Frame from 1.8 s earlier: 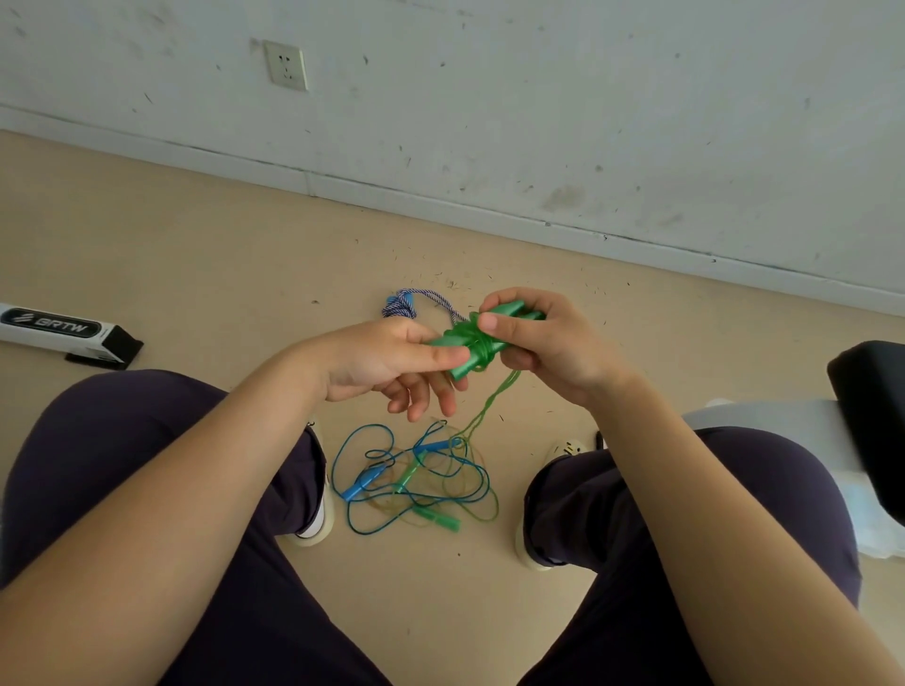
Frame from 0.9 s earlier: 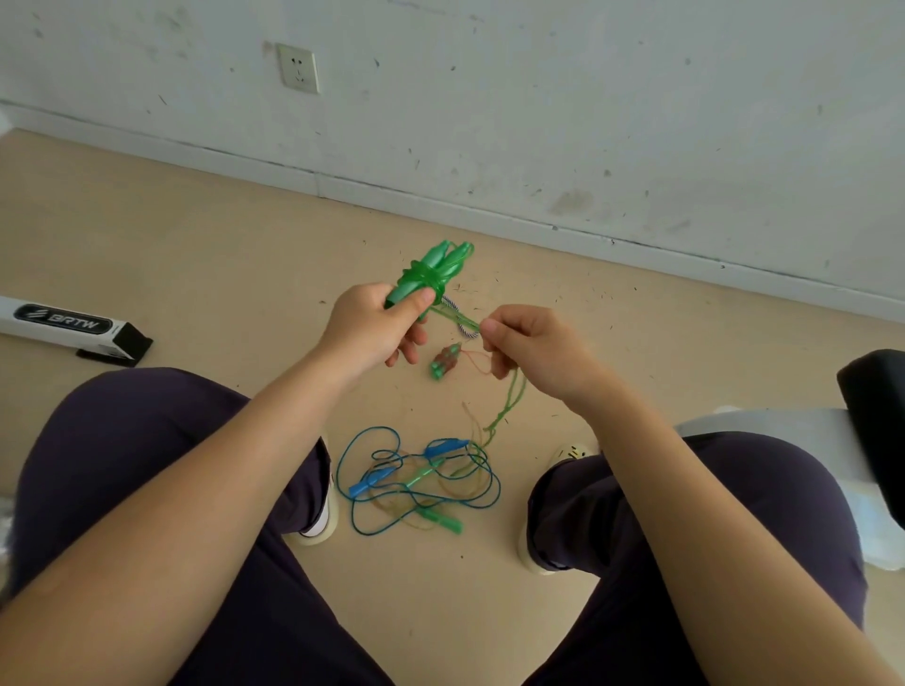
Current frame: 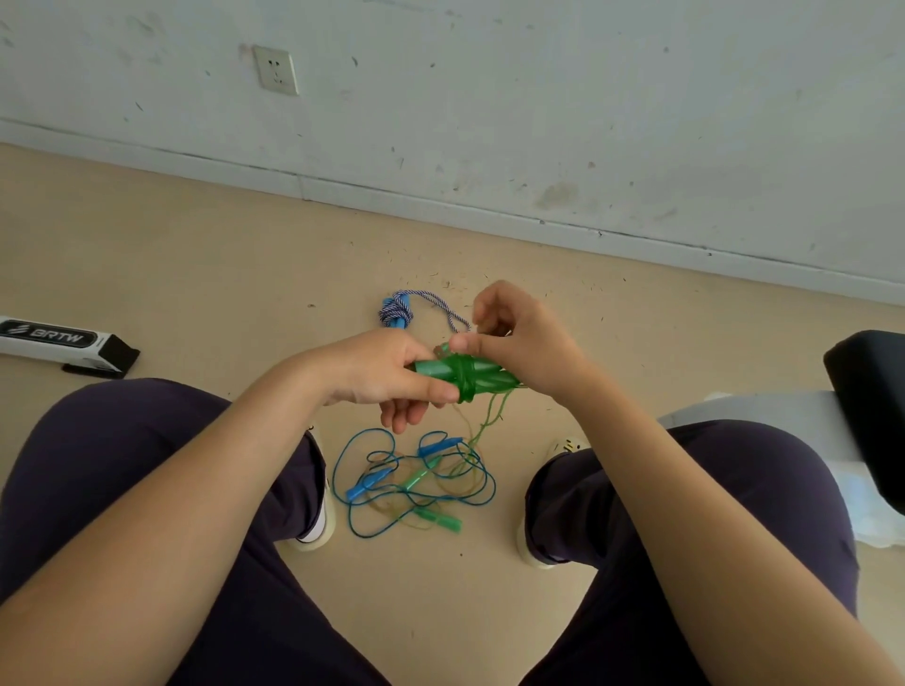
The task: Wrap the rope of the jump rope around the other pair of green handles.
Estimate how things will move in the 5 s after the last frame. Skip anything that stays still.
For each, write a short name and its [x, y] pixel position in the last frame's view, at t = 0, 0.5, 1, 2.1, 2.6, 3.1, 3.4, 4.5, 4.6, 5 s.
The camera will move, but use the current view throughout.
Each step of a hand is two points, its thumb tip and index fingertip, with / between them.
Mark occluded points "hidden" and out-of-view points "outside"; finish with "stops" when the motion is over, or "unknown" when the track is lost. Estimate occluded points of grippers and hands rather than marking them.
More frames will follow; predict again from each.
green jump rope with green handles: [465, 375] [450, 294] [429, 292] [463, 330] [441, 293] [432, 318] [464, 361] [460, 354] [457, 344] [431, 299]
left hand: [456, 393]/[440, 403] [448, 314]/[441, 337] [427, 303]/[417, 329] [451, 347]/[436, 362] [433, 313]/[423, 330] [428, 328]/[406, 353] [452, 375]/[434, 387] [487, 379]/[467, 369] [483, 367]/[462, 360] [456, 304]/[449, 301]
right hand: [448, 344]/[472, 330] [462, 318]/[453, 313] [454, 329]/[479, 349] [467, 307]/[460, 320] [458, 325]/[482, 342] [468, 316]/[470, 333] [462, 318]/[474, 335] [457, 310]/[463, 351] [467, 297]/[457, 349] [476, 293]/[445, 343]

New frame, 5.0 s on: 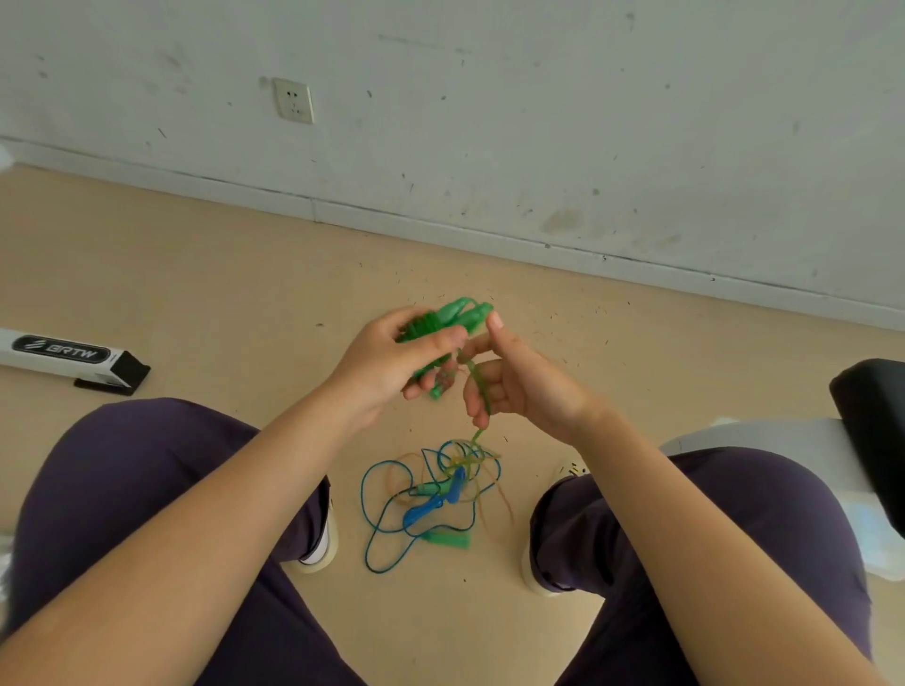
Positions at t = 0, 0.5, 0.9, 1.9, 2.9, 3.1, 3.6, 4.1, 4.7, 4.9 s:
green jump rope with green handles: [441, 324] [392, 290] [426, 313] [451, 373] [456, 352] [449, 342] [408, 304] [422, 312] [420, 329] [421, 326]
yellow jump rope with blue handles: [444, 495] [444, 495] [444, 495] [444, 495] [444, 495] [444, 495] [444, 495] [444, 495] [503, 449] [497, 438]
left hand: [466, 329]/[458, 326] [410, 291]/[400, 294] [450, 327]/[436, 320] [465, 395]/[459, 369] [478, 357]/[476, 337] [473, 366]/[463, 331] [438, 315]/[422, 297] [451, 326]/[437, 313] [443, 348]/[426, 319] [444, 341]/[429, 316]
right hand: [486, 319]/[454, 366] [465, 363]/[475, 385] [469, 372]/[479, 349] [476, 349]/[479, 358] [519, 297]/[463, 361] [517, 300]/[456, 363] [465, 366]/[462, 381] [445, 398]/[456, 411] [474, 384]/[478, 385] [479, 361]/[481, 371]

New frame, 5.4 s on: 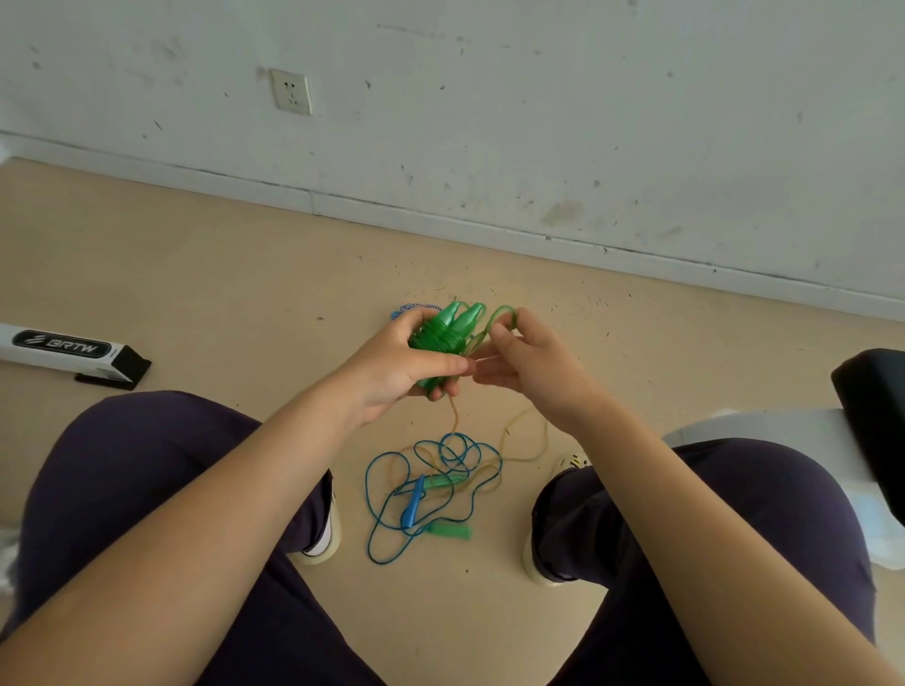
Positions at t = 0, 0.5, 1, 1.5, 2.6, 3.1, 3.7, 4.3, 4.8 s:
green jump rope with green handles: [444, 334] [433, 326] [403, 313] [404, 320] [430, 333] [432, 329] [424, 323] [427, 323] [416, 309]
yellow jump rope with blue handles: [484, 438] [486, 433] [507, 409] [496, 414] [506, 390] [481, 464] stops
left hand: [466, 368]/[458, 328] [456, 355]/[443, 329] [433, 336]/[410, 309] [424, 344]/[405, 315] [448, 361]/[436, 324] [458, 359]/[445, 324] [449, 349]/[432, 328] [457, 342]/[443, 318] [441, 323]/[428, 311]
right hand: [492, 327]/[492, 339] [462, 363]/[471, 341] [501, 331]/[506, 347] [490, 335]/[495, 351] [490, 318]/[530, 320] [479, 334]/[482, 355] [492, 332]/[510, 343] [469, 362]/[470, 377] [472, 334]/[462, 350]

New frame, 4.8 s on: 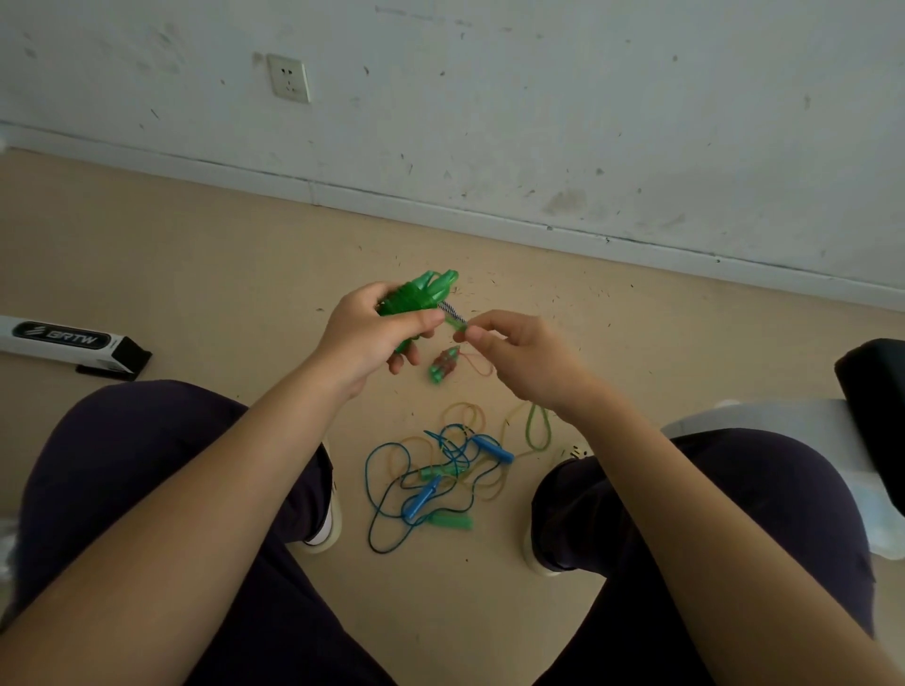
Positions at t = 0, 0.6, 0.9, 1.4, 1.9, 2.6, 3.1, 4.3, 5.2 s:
green jump rope with green handles: [414, 298] [427, 315] [442, 358] [455, 382] [466, 361] [414, 296] [406, 300] [403, 307] [439, 331]
left hand: [440, 313]/[427, 300] [448, 320]/[443, 318] [464, 373]/[460, 367] [491, 395]/[477, 390] [488, 377]/[495, 310] [437, 285]/[427, 292] [425, 291]/[413, 277] [432, 308]/[417, 299] [458, 314]/[455, 309]
right hand: [471, 324]/[461, 340] [468, 340]/[467, 350] [472, 347]/[465, 343] [459, 368]/[479, 347] [464, 328]/[478, 347] [463, 336]/[473, 369] [480, 326]/[466, 346] [480, 320]/[485, 330] [482, 322]/[490, 310]

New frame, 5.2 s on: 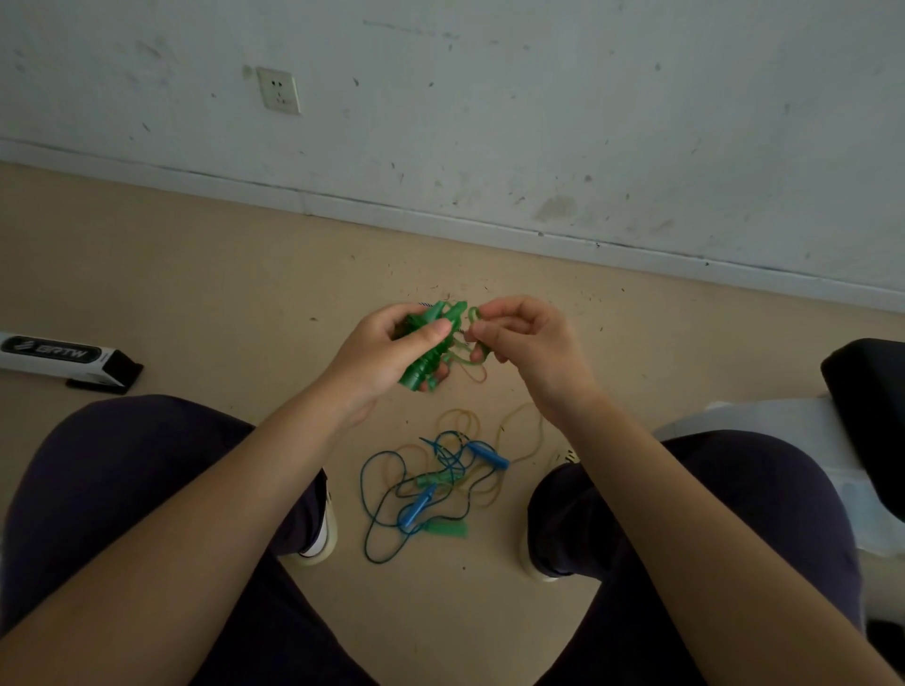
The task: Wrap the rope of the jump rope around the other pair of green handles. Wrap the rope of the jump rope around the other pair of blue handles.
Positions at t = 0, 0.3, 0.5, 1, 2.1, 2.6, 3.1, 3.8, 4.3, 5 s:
green jump rope with green handles: [430, 339] [433, 336] [435, 341] [434, 343] [430, 358] [422, 385] [422, 418] [420, 412] [423, 389] [425, 365]
left hand: [448, 322]/[446, 317] [449, 327]/[447, 311] [454, 335]/[450, 317] [457, 346]/[457, 334] [452, 356]/[447, 348] [450, 388]/[444, 369] [470, 378]/[474, 387] [472, 377]/[484, 383] [462, 364]/[477, 351] [427, 369]/[412, 374]
right hand: [472, 329]/[480, 317] [469, 331]/[474, 323] [471, 331]/[478, 326] [469, 337]/[470, 320] [503, 314]/[499, 317] [481, 327]/[476, 325] [461, 335]/[480, 352] [483, 316]/[512, 330] [480, 290]/[509, 304] [455, 351]/[461, 360]

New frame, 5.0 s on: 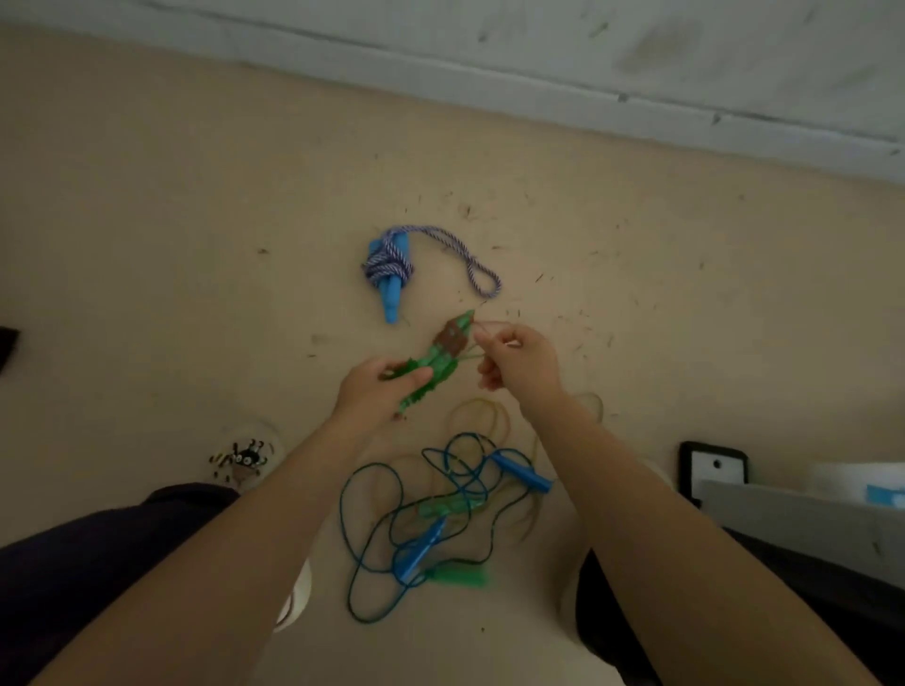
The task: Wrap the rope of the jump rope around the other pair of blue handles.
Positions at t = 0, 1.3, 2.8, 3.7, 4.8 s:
green jump rope with green handles: [426, 373] [432, 291] stops
yellow jump rope with blue handles: [488, 484] [464, 466] hidden hidden outside
left hand: [432, 365]/[409, 364] [451, 406]/[454, 401] unknown
right hand: [479, 335]/[488, 350] [462, 384]/[482, 395] unknown

